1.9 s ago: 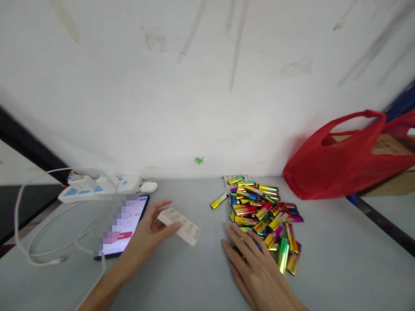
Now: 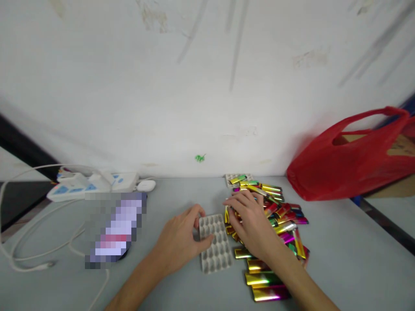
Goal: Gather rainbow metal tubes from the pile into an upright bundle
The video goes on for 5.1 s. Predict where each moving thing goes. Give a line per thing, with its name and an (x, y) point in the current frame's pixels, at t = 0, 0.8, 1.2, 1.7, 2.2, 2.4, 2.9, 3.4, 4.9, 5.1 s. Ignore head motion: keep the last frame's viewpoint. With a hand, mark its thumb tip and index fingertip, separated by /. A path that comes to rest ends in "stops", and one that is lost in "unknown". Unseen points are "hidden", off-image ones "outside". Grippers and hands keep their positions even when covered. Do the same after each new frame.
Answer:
white plastic slotted tray: (215, 244) (214, 244) (213, 246) (213, 252) (215, 251) (213, 253) (213, 253) (213, 253) (215, 249) (215, 250)
gold metallic lighter: (227, 214) (227, 213) (227, 212) (227, 213) (227, 213) (227, 214) (226, 213) (226, 214) (249, 208) (254, 204)
left hand: (208, 237)/(204, 224) (209, 234)/(206, 223) (208, 238)/(206, 224) (208, 245)/(205, 229) (209, 245)/(206, 228) (208, 246)/(205, 229) (209, 246)/(205, 229) (209, 247)/(203, 231) (211, 241)/(207, 226) (211, 242)/(207, 227)
right hand: (230, 210)/(222, 208) (228, 217)/(221, 201) (229, 216)/(220, 201) (228, 219)/(220, 202) (229, 218)/(220, 202) (229, 221)/(220, 202) (230, 222)/(220, 203) (229, 223)/(218, 201) (248, 189)/(245, 189) (256, 186)/(255, 183)

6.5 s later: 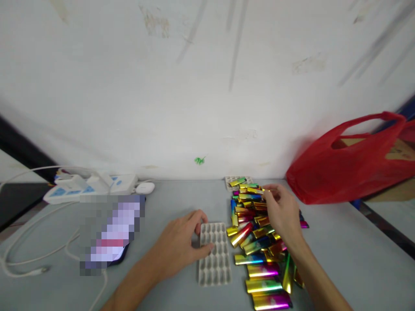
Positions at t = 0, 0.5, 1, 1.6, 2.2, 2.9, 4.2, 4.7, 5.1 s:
green and gold metallic lighter: (237, 181) (237, 181) (235, 182) (234, 183) (221, 196) (219, 216) (233, 211) (232, 217) (233, 215)
left hand: (210, 245)/(205, 230) (209, 246)/(206, 230) (211, 247)/(205, 230) (211, 248)/(205, 230) (211, 228)/(206, 218) (213, 221)/(213, 222) (209, 215)/(203, 224) (207, 222)/(204, 223) (210, 225)/(205, 225)
right hand: (266, 190)/(263, 190) (245, 187)/(245, 183) (236, 186)/(232, 182) (238, 187)/(231, 185) (218, 188)/(212, 185) (212, 213)/(205, 218) (230, 196)/(236, 226) (227, 206)/(237, 231) (230, 200)/(238, 229)

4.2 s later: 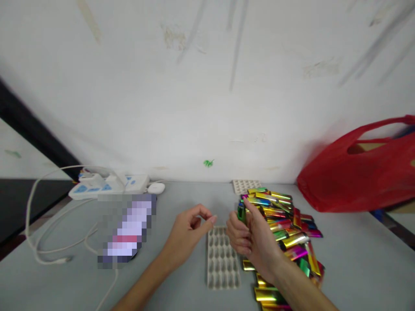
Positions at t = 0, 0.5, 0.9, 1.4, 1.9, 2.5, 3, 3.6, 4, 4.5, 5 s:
green and gold metallic lighter: (242, 214) (241, 220) (242, 218) (240, 221) (239, 221) (230, 224) (215, 228) (214, 229) (215, 226) (213, 228) (210, 227)
left hand: (217, 217)/(211, 226) (216, 224)/(212, 225) (218, 227)/(213, 227) (219, 230)/(214, 228) (220, 229)/(214, 228) (219, 245)/(214, 226) (220, 245)/(214, 228) (219, 245)/(213, 230) (219, 246)/(214, 227) (216, 241)/(213, 230) (218, 241)/(215, 229)
right hand: (239, 199)/(245, 230) (236, 209)/(245, 234) (239, 203)/(246, 233) (236, 208)/(244, 235) (235, 205)/(242, 235) (225, 211)/(218, 215) (216, 222)/(211, 220) (214, 227)/(209, 224) (218, 224)/(211, 221) (213, 231)/(206, 221) (233, 214)/(229, 204)

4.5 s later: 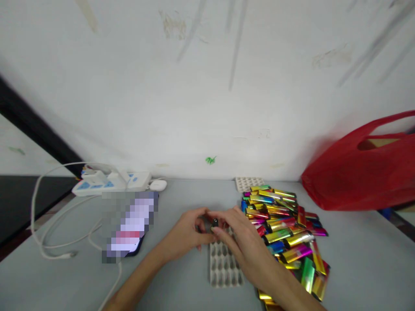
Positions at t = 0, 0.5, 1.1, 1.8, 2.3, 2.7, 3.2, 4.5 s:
blue and gold metallic lighter: (244, 206) (244, 206) (243, 211) (240, 213) (233, 211) (231, 209) (232, 207) (244, 207)
right hand: (215, 229)/(208, 218) (235, 211)/(231, 201) (244, 210)/(242, 200) (247, 208)/(240, 202) (238, 213)/(236, 210) (238, 210)/(232, 208) (235, 209)/(237, 212) (241, 198)/(231, 205)

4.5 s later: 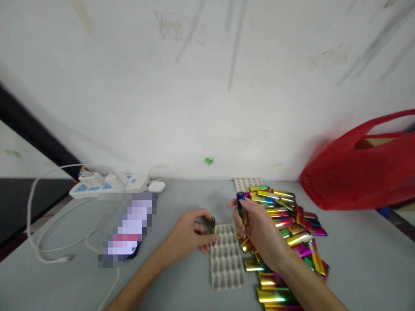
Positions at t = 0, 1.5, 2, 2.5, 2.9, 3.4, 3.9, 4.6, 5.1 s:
blue and gold metallic lighter: (242, 208) (240, 218) (241, 219) (239, 220) (240, 220) (239, 221) (235, 217) (220, 222) (218, 224)
right hand: (239, 198)/(230, 206) (235, 203)/(241, 231) (235, 210)/(242, 230) (233, 205)/(239, 231) (234, 211)/(241, 230) (232, 211)/(239, 232) (238, 203)/(224, 208) (221, 217)/(216, 212) (217, 224)/(212, 217)

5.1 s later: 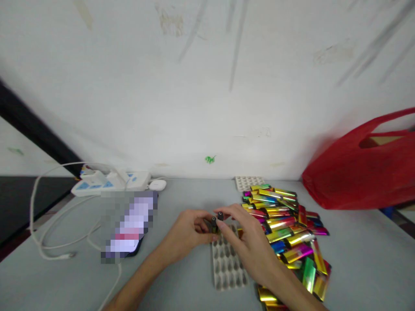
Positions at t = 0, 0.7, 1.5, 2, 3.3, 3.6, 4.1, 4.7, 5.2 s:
gold metallic lighter: hidden hidden (245, 223) (239, 208) (249, 208) (246, 208) (246, 210) stops
left hand: (221, 240)/(220, 226) (222, 241)/(220, 227) (222, 239)/(217, 229) (222, 239)/(218, 228) (222, 234)/(214, 234) (223, 234)/(215, 234) (222, 238)/(217, 232) stops
right hand: (219, 222)/(213, 216) (238, 212)/(228, 207) (243, 231)/(241, 229) (245, 193)/(247, 202) (245, 193)/(250, 220) (243, 197)/(250, 224) (242, 203)/(249, 224) stops

